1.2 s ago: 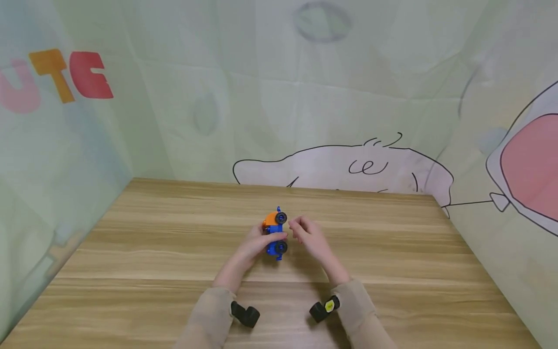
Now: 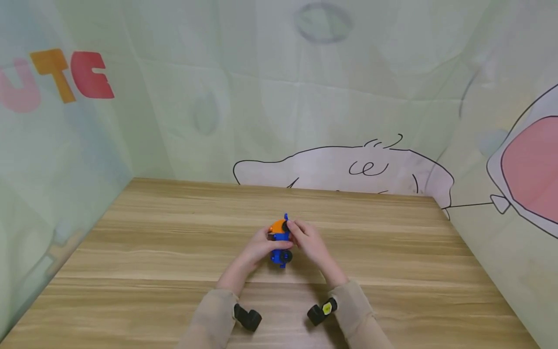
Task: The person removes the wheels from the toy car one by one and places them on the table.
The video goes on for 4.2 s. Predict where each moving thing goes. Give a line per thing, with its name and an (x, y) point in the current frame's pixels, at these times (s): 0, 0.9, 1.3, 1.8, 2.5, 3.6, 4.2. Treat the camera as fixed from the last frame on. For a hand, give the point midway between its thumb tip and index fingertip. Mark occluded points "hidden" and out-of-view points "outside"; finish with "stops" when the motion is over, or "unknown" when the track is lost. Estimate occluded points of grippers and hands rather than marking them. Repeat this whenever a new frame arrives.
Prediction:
blue and orange toy car: (280, 241) (280, 243) (280, 243) (281, 242) (279, 242) (271, 237) (269, 237)
black toy wheel: (286, 256) (285, 258) (286, 260) (285, 259) (282, 260) (277, 251) (276, 249)

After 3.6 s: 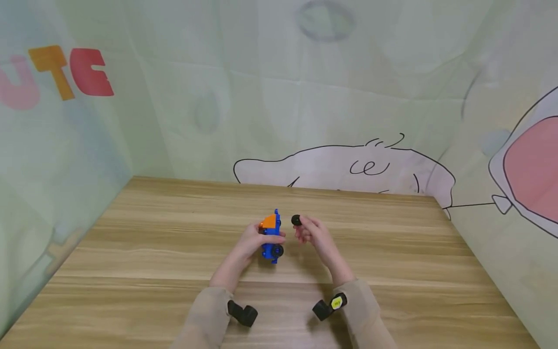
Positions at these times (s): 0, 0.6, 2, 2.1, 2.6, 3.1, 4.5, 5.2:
black toy wheel: (296, 220) (298, 225) (295, 235) stops
right hand: (286, 221) (288, 227) (286, 235) (286, 235) (286, 235) (288, 231) (269, 254) (269, 253)

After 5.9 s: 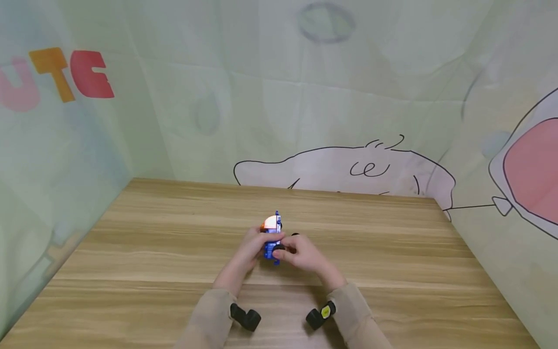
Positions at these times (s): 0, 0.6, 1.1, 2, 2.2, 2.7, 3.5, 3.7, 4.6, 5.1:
black toy wheel: (279, 249) (278, 246) (287, 236) (306, 227) (308, 228) (308, 236) stops
right hand: (267, 254) (266, 250) (273, 240) (295, 229) (296, 231) (296, 235) stops

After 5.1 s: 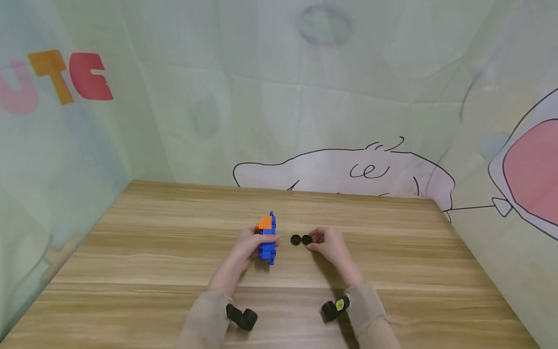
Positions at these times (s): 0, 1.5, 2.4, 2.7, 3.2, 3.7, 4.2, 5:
blue and orange toy car: (267, 238) (275, 239) (281, 238) (289, 234) (291, 227) (276, 234) stops
black toy wheel: hidden hidden hidden hidden (297, 217) (282, 227) (278, 235) (281, 240)
left hand: (264, 231) (275, 234) (279, 236) (274, 229) (267, 227) (269, 229) (266, 224) (265, 225)
right hand: (297, 239) (277, 224) (277, 228) (281, 226) (282, 224) (271, 232) (267, 238) (283, 231)

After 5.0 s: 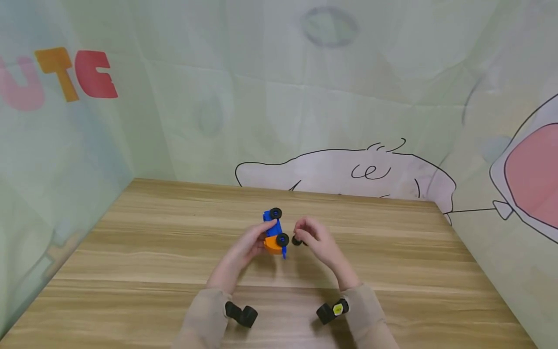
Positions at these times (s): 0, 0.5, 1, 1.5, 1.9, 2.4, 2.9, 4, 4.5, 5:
black toy wheel: (282, 239) (284, 245) (284, 247) (283, 248) (282, 248) (283, 247) (282, 246) (288, 242) (290, 241) (296, 237)
left hand: (267, 224) (270, 226) (271, 226) (273, 228) (273, 228) (274, 229) (274, 234) (272, 230) stops
right hand: (284, 230) (276, 247) (272, 250) (272, 251) (270, 254) (272, 252) (272, 251) (276, 248) (279, 243) (285, 237)

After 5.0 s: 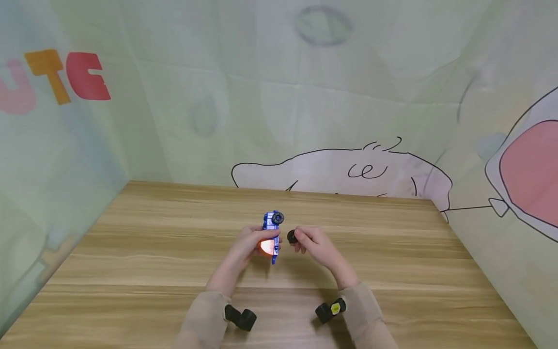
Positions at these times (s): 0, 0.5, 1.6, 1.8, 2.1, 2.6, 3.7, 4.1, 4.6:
black toy wheel: (293, 237) (303, 229) (317, 230) (319, 231) (320, 233) (320, 236) (317, 241) stops
right hand: (282, 237) (293, 233) (308, 232) (309, 233) (310, 235) (311, 238) (307, 242) stops

